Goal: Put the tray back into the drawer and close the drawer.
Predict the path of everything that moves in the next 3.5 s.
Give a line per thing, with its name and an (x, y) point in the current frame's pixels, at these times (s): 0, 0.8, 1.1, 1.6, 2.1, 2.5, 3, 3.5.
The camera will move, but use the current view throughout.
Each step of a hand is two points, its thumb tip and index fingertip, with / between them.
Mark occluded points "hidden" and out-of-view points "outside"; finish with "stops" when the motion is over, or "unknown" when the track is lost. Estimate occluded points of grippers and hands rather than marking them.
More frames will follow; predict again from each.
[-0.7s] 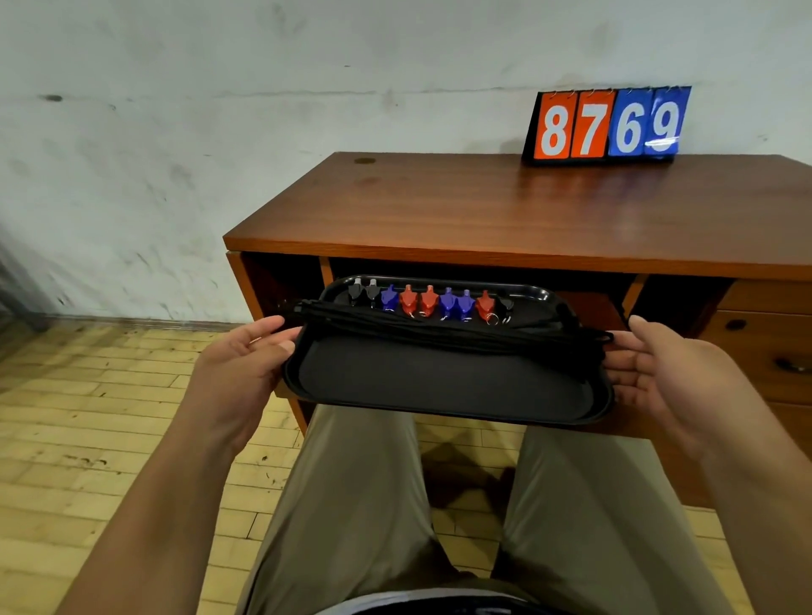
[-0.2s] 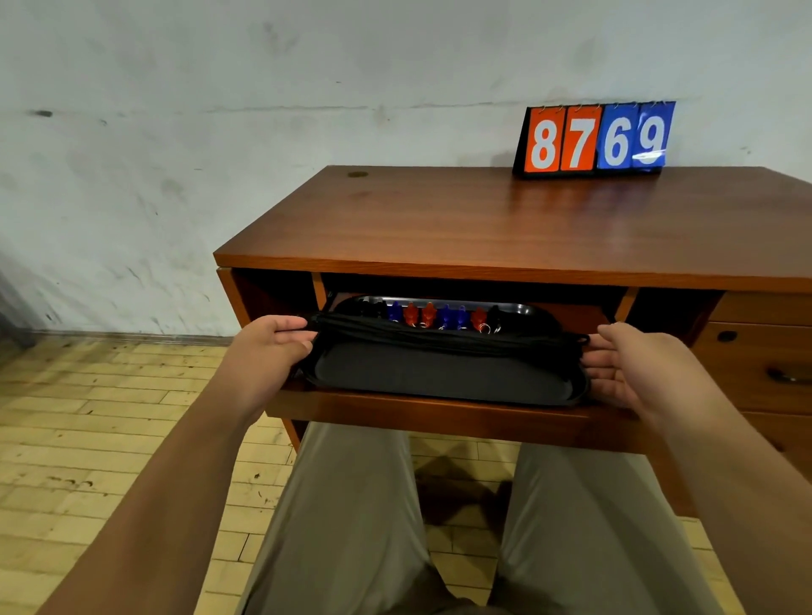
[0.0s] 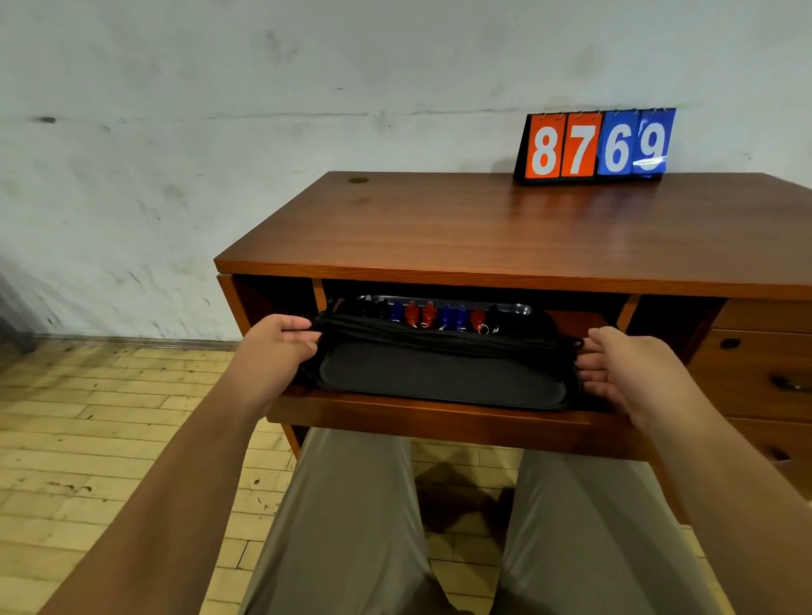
wide wooden desk drawer: (462, 418) (462, 418) (462, 418) (462, 418) (472, 418) (471, 375) (473, 344) (472, 331)
left hand: (313, 343)/(311, 325) (292, 311)/(313, 329) (301, 309)/(317, 328) (342, 368)/(362, 355) (391, 459)/(400, 386) (389, 416)/(404, 349) (389, 386)/(409, 323) (396, 373)/(415, 312)
right hand: (591, 336)/(574, 344) (587, 324)/(575, 333) (583, 323)/(572, 336) (571, 364)/(552, 345) (503, 469)/(490, 405) (502, 424)/(490, 361) (498, 384)/(487, 327) (496, 366)/(485, 314)

